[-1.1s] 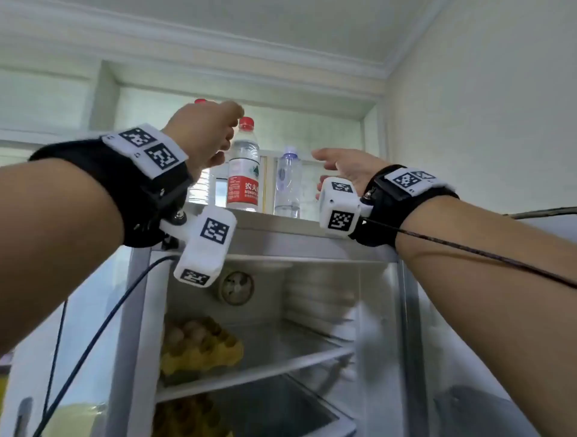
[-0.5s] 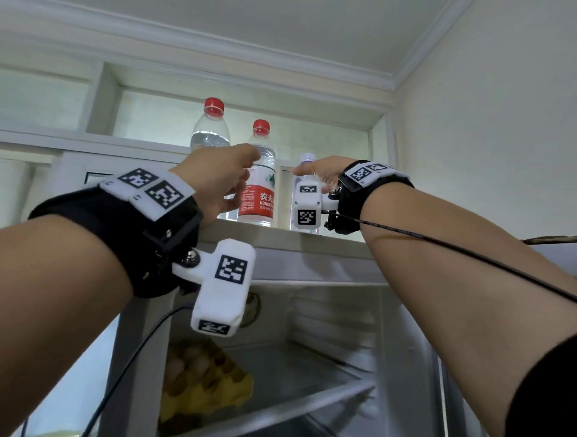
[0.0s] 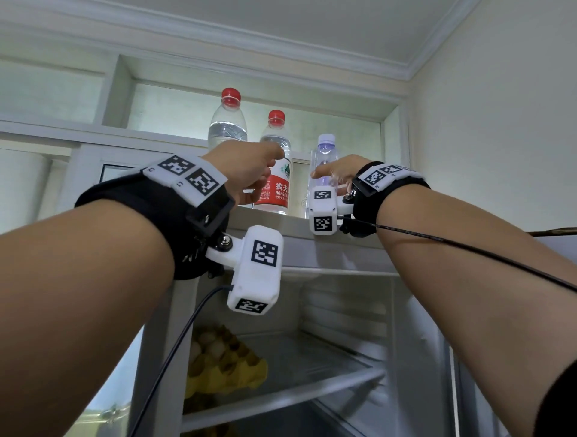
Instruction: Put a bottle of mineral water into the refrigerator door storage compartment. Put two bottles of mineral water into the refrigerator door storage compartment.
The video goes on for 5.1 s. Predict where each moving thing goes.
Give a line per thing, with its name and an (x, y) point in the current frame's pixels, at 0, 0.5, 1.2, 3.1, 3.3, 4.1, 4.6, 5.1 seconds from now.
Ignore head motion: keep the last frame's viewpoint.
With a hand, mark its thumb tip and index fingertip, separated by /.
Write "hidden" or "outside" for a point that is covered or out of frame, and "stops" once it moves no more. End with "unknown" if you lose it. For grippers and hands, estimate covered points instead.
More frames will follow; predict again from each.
purple-tinted water bottle with white cap: (324, 178) (398, 171) outside hidden hidden (517, 396) stops
unlabeled clear water bottle with red cap: (225, 142) (225, 142) (225, 142) (225, 142) (229, 130) (375, 134) outside outside
red-labeled water bottle with red cap: (274, 167) (274, 167) (274, 167) (274, 167) (271, 150) (439, 158) outside hidden
left hand: (284, 156)/(277, 164) (327, 170)/(316, 174) outside/(556, 335) unknown
right hand: (308, 174)/(319, 178) (376, 158)/(393, 167) (563, 394)/(569, 355) (262, 169)/(267, 174) (259, 173)/(270, 182) (414, 162)/(427, 159) outside unknown

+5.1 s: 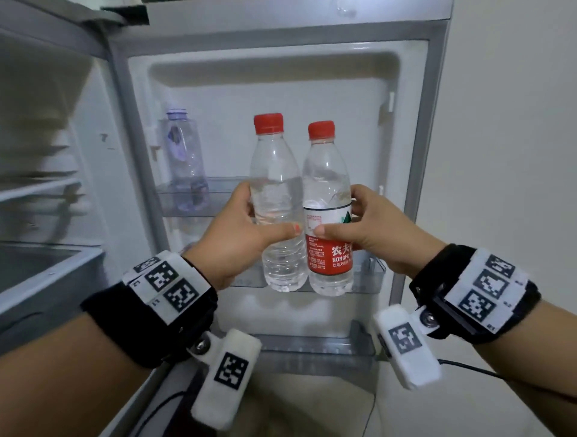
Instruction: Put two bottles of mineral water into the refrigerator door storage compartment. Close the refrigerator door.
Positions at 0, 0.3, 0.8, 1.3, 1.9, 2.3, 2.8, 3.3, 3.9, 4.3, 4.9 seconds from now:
unlabeled clear water bottle with red cap: (278, 207) (286, 189) (306, 218) (306, 221) (303, 224) (292, 234) (234, 264) (234, 264) (234, 264) hidden hidden
red-labeled water bottle with red cap: (327, 213) (333, 194) (340, 221) (341, 217) (340, 222) (336, 234) (279, 293) (279, 293) (279, 293) hidden hidden
refrigerator door: (279, 194) (279, 194) (279, 194) (279, 194) (279, 194) (279, 194) (279, 194) (202, 295) (55, 282) outside outside
left hand: (295, 232)/(278, 189) (303, 217)/(284, 173) (321, 231)/(296, 193) (320, 236)/(292, 212) (310, 247)/(298, 233) (311, 280)/(305, 255) (272, 298)/(253, 263) outside unknown
right hand: (317, 232)/(327, 198) (320, 219)/(333, 180) (326, 235)/(339, 211) (325, 238)/(340, 210) (343, 247)/(358, 230) (332, 272)/(349, 259) (291, 291)/(306, 255) unknown

